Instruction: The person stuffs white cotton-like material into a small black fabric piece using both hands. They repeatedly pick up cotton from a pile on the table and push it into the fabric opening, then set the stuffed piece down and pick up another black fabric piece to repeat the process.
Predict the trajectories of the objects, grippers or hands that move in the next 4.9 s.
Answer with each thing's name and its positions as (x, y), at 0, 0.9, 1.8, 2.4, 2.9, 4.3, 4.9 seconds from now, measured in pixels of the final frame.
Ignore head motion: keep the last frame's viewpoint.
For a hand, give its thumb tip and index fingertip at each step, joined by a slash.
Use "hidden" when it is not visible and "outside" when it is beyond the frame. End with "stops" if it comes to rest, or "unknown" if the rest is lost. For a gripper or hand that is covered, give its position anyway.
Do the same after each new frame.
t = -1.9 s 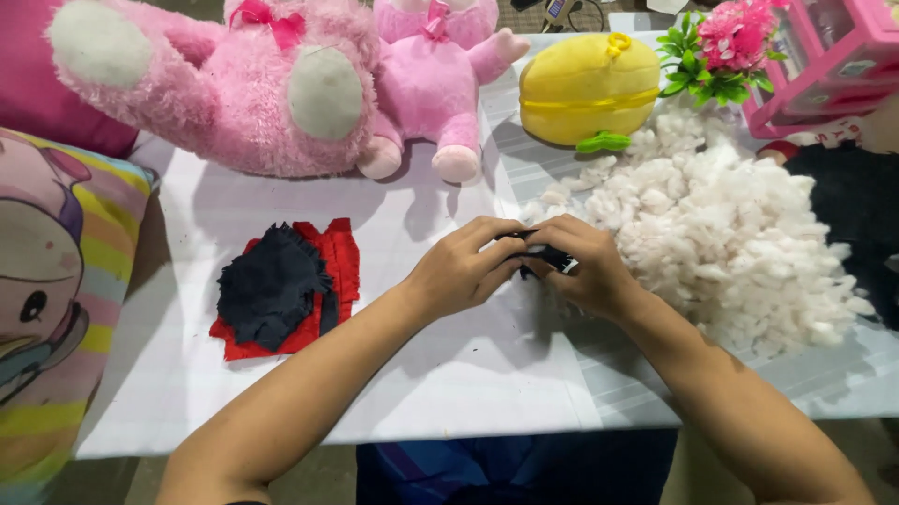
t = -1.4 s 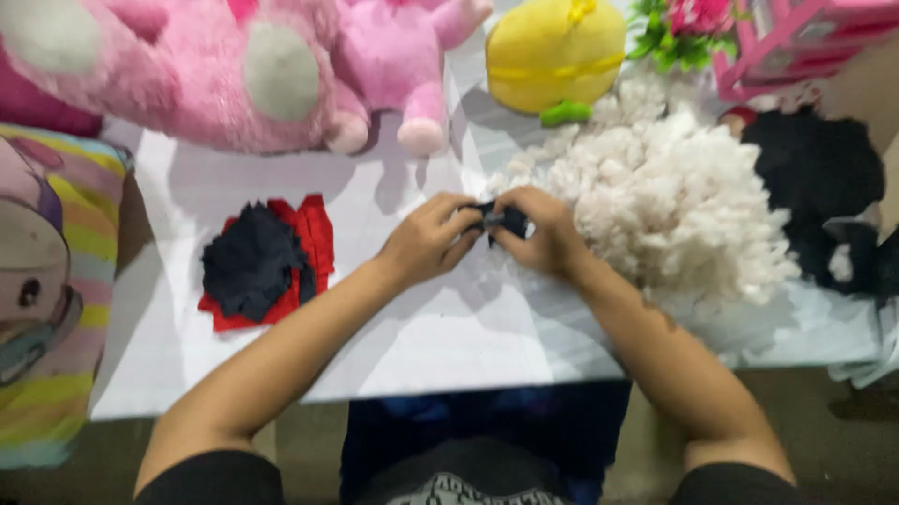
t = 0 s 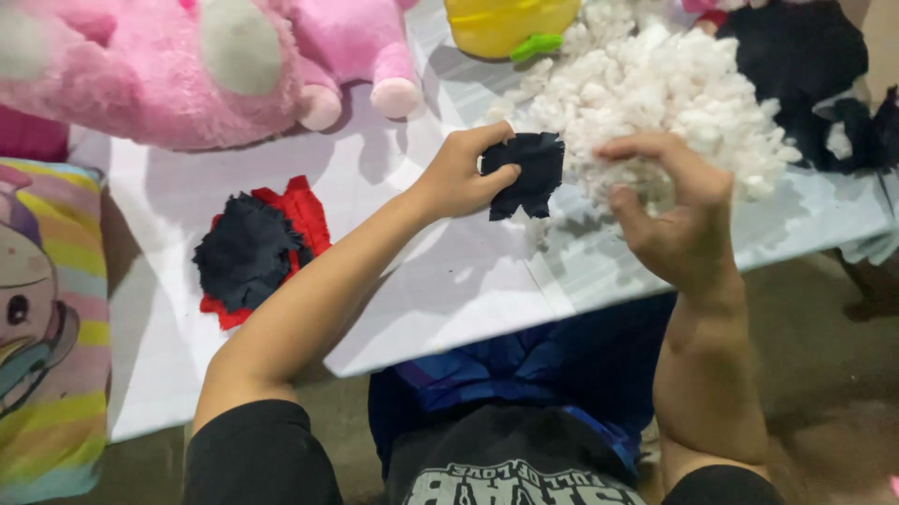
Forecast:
small black fabric piece: (524, 171) (526, 170) (500, 136) (450, 152) (445, 158) (447, 156) (450, 163)
white cotton tuft: hidden (539, 227) (565, 196) (518, 165) (482, 143) (481, 115) (449, 145)
left hand: (507, 172)/(494, 165) (514, 170)/(507, 167) (489, 132)/(480, 126) (435, 151)/(427, 148) (435, 154)/(426, 152) (438, 160)/(442, 150) (442, 164)/(451, 160)
right hand: (617, 194)/(606, 159) (649, 173)/(606, 180) (555, 205)/(557, 185) (522, 179)/(508, 169) (479, 146)/(479, 139) (490, 110)/(476, 103) (463, 148)/(456, 142)

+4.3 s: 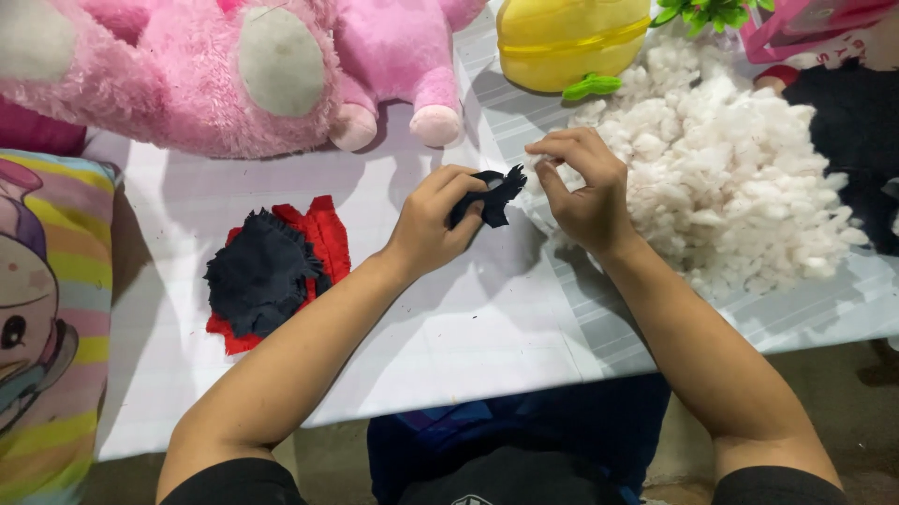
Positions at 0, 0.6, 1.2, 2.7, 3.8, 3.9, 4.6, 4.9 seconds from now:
small black fabric piece: (490, 196) (493, 206) (487, 208) (488, 208) (470, 164) (465, 164) (493, 190) (495, 201)
white cotton tuft: (535, 161) (497, 190) (492, 198) hidden hidden hidden hidden hidden
left hand: (480, 200)/(486, 190) (485, 205)/(495, 203) (480, 199)/(496, 190) (492, 205)/(489, 198) (443, 156)/(455, 151) (436, 152)/(449, 147) (483, 190)/(487, 184) (491, 205)/(492, 204)
right hand: (544, 155)/(531, 147) (510, 192)/(505, 187) (507, 196)/(500, 198) (512, 197)/(500, 197) (513, 191)/(518, 174) (509, 203)/(512, 183) (528, 160)/(538, 159) (538, 164)/(532, 154)

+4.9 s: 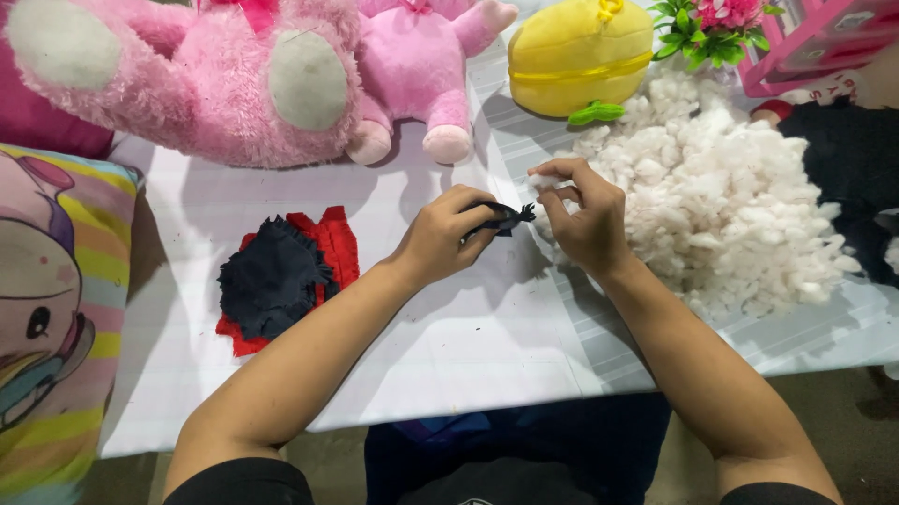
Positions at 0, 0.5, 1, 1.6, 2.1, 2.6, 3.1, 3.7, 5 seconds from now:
small black fabric piece: (503, 217) (497, 218) (494, 227) (492, 236) (493, 236) (494, 233) (494, 236) (500, 232) (506, 228)
white cotton tuft: (542, 181) (520, 207) (516, 216) (508, 216) (514, 216) (505, 219) (498, 225) hidden hidden
right hand: (545, 185)/(540, 175) (513, 207)/(510, 206) (514, 217)/(510, 212) (512, 219)/(514, 212) (515, 226)/(512, 212) (518, 219)/(510, 215) (513, 219)/(507, 219) (521, 204)/(522, 206) (523, 217)/(510, 211)

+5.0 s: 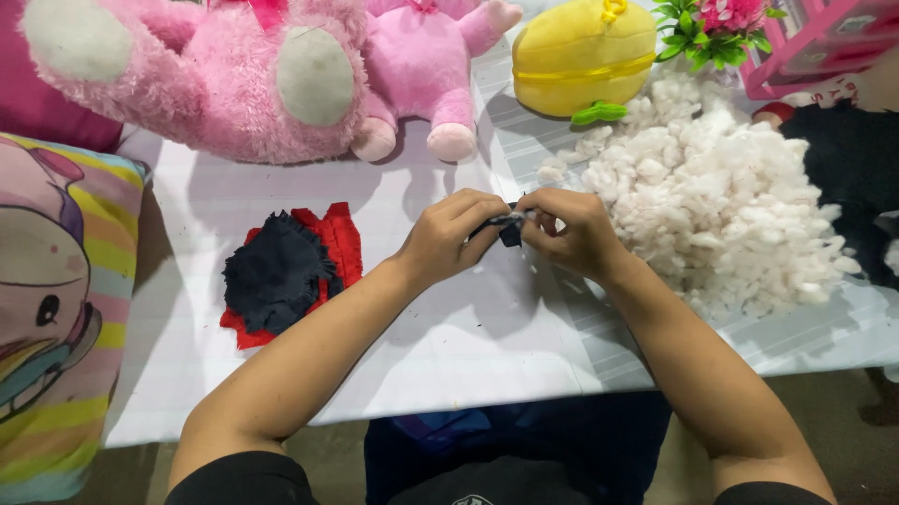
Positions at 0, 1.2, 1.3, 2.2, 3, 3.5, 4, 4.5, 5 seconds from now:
white cotton tuft: hidden hidden hidden hidden (532, 198) (528, 200) (515, 212) (508, 205) (507, 206)
right hand: (524, 215)/(511, 209) (529, 211)/(519, 210) (531, 209)/(522, 207) (534, 207)/(525, 201) (531, 195)/(534, 188) (524, 199)/(531, 193) (518, 210)/(506, 205) stops

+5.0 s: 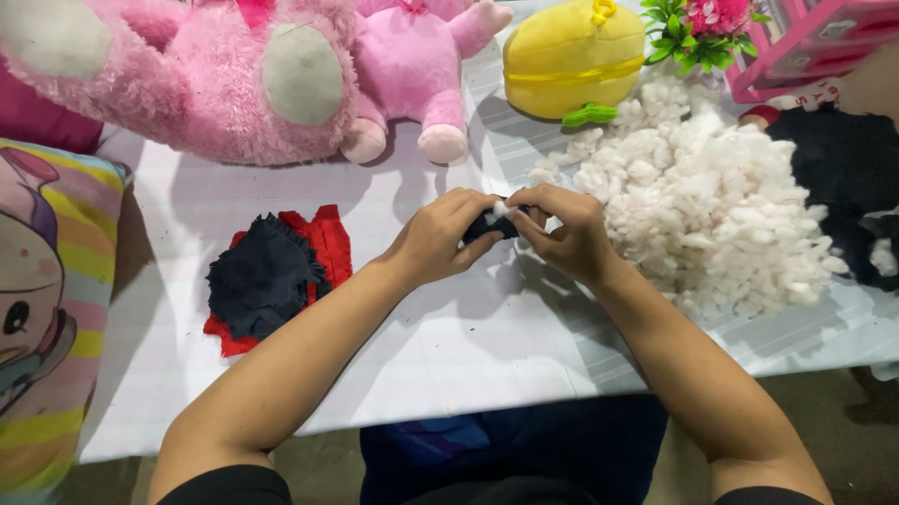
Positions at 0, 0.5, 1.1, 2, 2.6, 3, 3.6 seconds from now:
left hand: (501, 232)/(502, 203) (499, 223)/(503, 203) (494, 216)/(498, 207) (498, 223)/(499, 217) (501, 224)/(482, 222) (492, 214)/(493, 212) (483, 213)/(488, 215)
right hand: (516, 208)/(507, 204) (508, 217)/(501, 213) (503, 219)/(495, 202) (504, 226)/(505, 221) (505, 214)/(500, 212) stops

